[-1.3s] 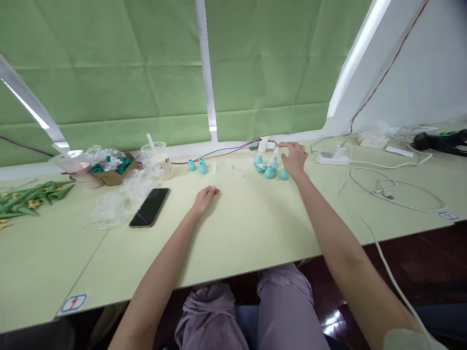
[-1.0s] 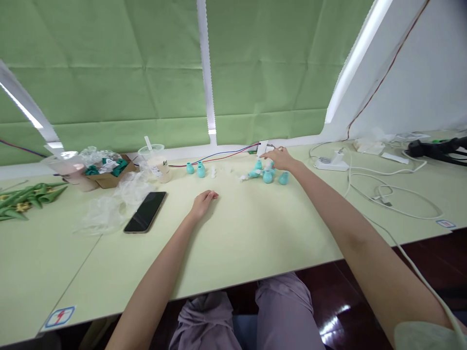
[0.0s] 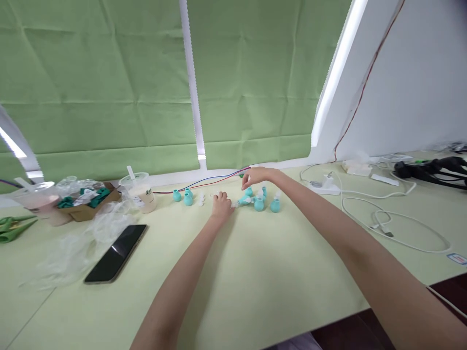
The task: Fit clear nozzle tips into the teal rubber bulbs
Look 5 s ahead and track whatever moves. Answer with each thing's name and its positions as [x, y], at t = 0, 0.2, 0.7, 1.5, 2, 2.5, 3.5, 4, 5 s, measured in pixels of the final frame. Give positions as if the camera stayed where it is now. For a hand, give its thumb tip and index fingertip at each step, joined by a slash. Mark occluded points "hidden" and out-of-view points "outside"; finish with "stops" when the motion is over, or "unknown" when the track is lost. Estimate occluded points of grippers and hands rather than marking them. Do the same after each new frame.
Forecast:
teal bulb with clear nozzle: [244, 201] [244, 201] [249, 198] stops
left hand: [233, 207]/[230, 205] [232, 205]/[229, 203] [238, 196]/[236, 196] [252, 184]/[254, 184] [254, 185]/[253, 181] [205, 204]/[208, 204] [195, 216]/[196, 212] [190, 218]/[191, 210] [196, 215]/[196, 210]
right hand: [243, 191]/[244, 189] [246, 201]/[244, 195] [249, 190]/[250, 191] [272, 182]/[273, 182] [270, 182]/[274, 182] [228, 211]/[228, 203] [199, 221]/[194, 219] [224, 199]/[221, 193] [199, 216]/[201, 215]

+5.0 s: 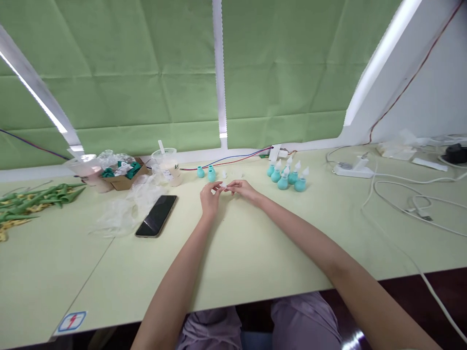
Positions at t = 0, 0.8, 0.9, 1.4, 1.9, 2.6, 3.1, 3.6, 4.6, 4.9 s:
clear nozzle tip: [221, 188] [226, 191] [228, 192] [228, 192] [235, 197] [238, 200] [248, 199] [247, 199] [255, 206] [257, 208]
left hand: [223, 187]/[222, 183] [230, 193]/[230, 187] [230, 194]/[231, 187] [231, 195]/[232, 188] [237, 201]/[234, 192] [237, 203]/[238, 200] [249, 204]/[246, 199] [249, 200]/[247, 200] [253, 209]/[257, 207] [254, 212]/[259, 210]
right hand: [227, 188]/[227, 188] [234, 174]/[232, 175] [234, 173]/[232, 174] [230, 174]/[230, 176] [241, 195]/[241, 195] [262, 219]/[259, 215] [253, 195]/[250, 194] [250, 198]/[249, 198] [258, 207]/[258, 204] [259, 209]/[259, 205]

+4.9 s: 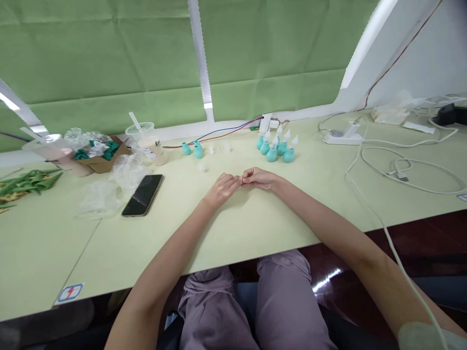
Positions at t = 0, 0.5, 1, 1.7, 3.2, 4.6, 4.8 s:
clear nozzle tip: [241, 181] [235, 171] [235, 173] [234, 172] [232, 167] [240, 157] [240, 157]
left hand: [238, 185]/[243, 183] [234, 173]/[234, 169] [232, 176]/[236, 176] [230, 174]/[234, 173] [233, 170]/[232, 165] [200, 170]/[201, 167] [202, 169]/[201, 165]
right hand: [242, 182]/[244, 179] [238, 171]/[237, 168] [238, 172]/[237, 172] [235, 171]/[236, 171] [234, 168]/[231, 168] [217, 150]/[214, 154] [212, 151]/[211, 154]

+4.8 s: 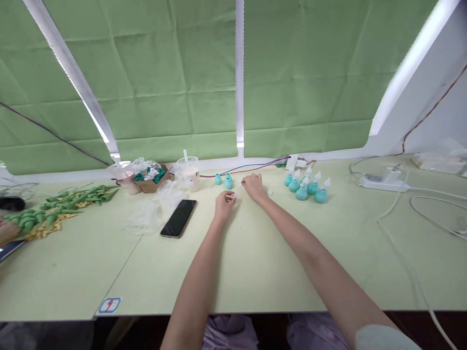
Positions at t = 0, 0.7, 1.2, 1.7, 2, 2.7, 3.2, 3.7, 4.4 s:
translucent white nozzle collar: [232, 196] [257, 205] [261, 204] stops
left hand: [235, 198]/[235, 195] [258, 208]/[256, 204] [262, 208]/[257, 204] [264, 207]/[259, 204] [265, 208]/[260, 204] [266, 207]/[264, 203] [269, 207]/[263, 200] [263, 204]/[265, 201] [264, 205]/[267, 201]
right hand: [244, 183]/[242, 185] [262, 203]/[259, 204] [263, 203]/[260, 202] [263, 202]/[261, 203] [264, 202]/[261, 203] [263, 208]/[261, 202] [265, 208]/[260, 203] [266, 205]/[261, 205] [268, 205]/[262, 206]

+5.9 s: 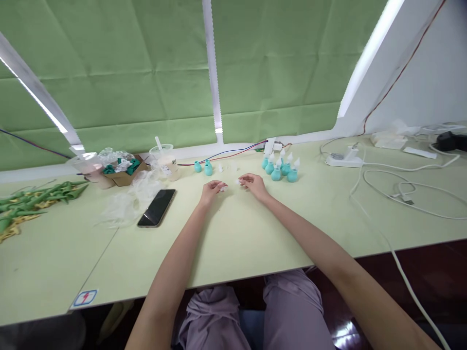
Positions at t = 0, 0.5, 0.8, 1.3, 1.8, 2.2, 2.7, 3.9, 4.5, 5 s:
clear nozzle tip: [239, 181] [233, 187] [230, 187] [239, 180] [236, 182] [235, 182] [237, 182] [236, 183] [238, 189] [239, 191]
translucent white nozzle collar: [224, 188] [228, 187] [226, 184] [227, 184] [228, 185] [228, 184] [227, 182] [232, 186] [235, 190] [237, 192]
left hand: [225, 182]/[225, 185] [228, 184]/[223, 178] [229, 181]/[225, 178] [232, 185]/[229, 182] [234, 186]/[229, 182] [232, 184]/[228, 181] [232, 183]/[226, 179] [232, 188]/[233, 184] [235, 193]/[235, 191] [236, 195]/[236, 193]
right hand: [240, 181]/[239, 180] [233, 186]/[234, 185] [232, 190]/[231, 186] [240, 181]/[240, 178] [237, 184]/[236, 180] [237, 183]/[236, 181] [237, 180]/[237, 179] [237, 183]/[236, 182] [239, 191]/[239, 190] [239, 193]/[239, 191]

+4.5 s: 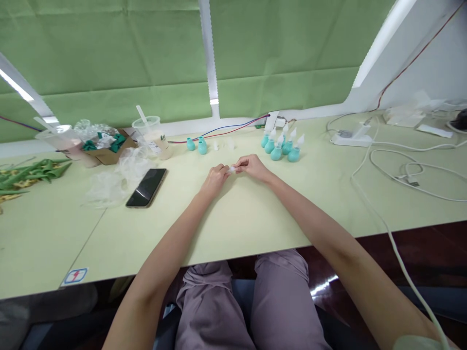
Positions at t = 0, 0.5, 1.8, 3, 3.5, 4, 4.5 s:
teal rubber bulb: [202, 148] [202, 148] [203, 144] [222, 169] [224, 172] [225, 171] [229, 176]
left hand: [229, 173]/[230, 171] [231, 175]/[231, 174] [208, 143]/[206, 142] [226, 171]/[226, 167] [228, 175]/[227, 169] [228, 175]/[227, 162] [229, 179]/[231, 162]
right hand: [233, 171]/[234, 170] [234, 173]/[234, 171] [233, 159]/[231, 160] [232, 167]/[229, 163] [233, 170]/[229, 168] [233, 172]/[229, 168] [233, 175]/[230, 173]

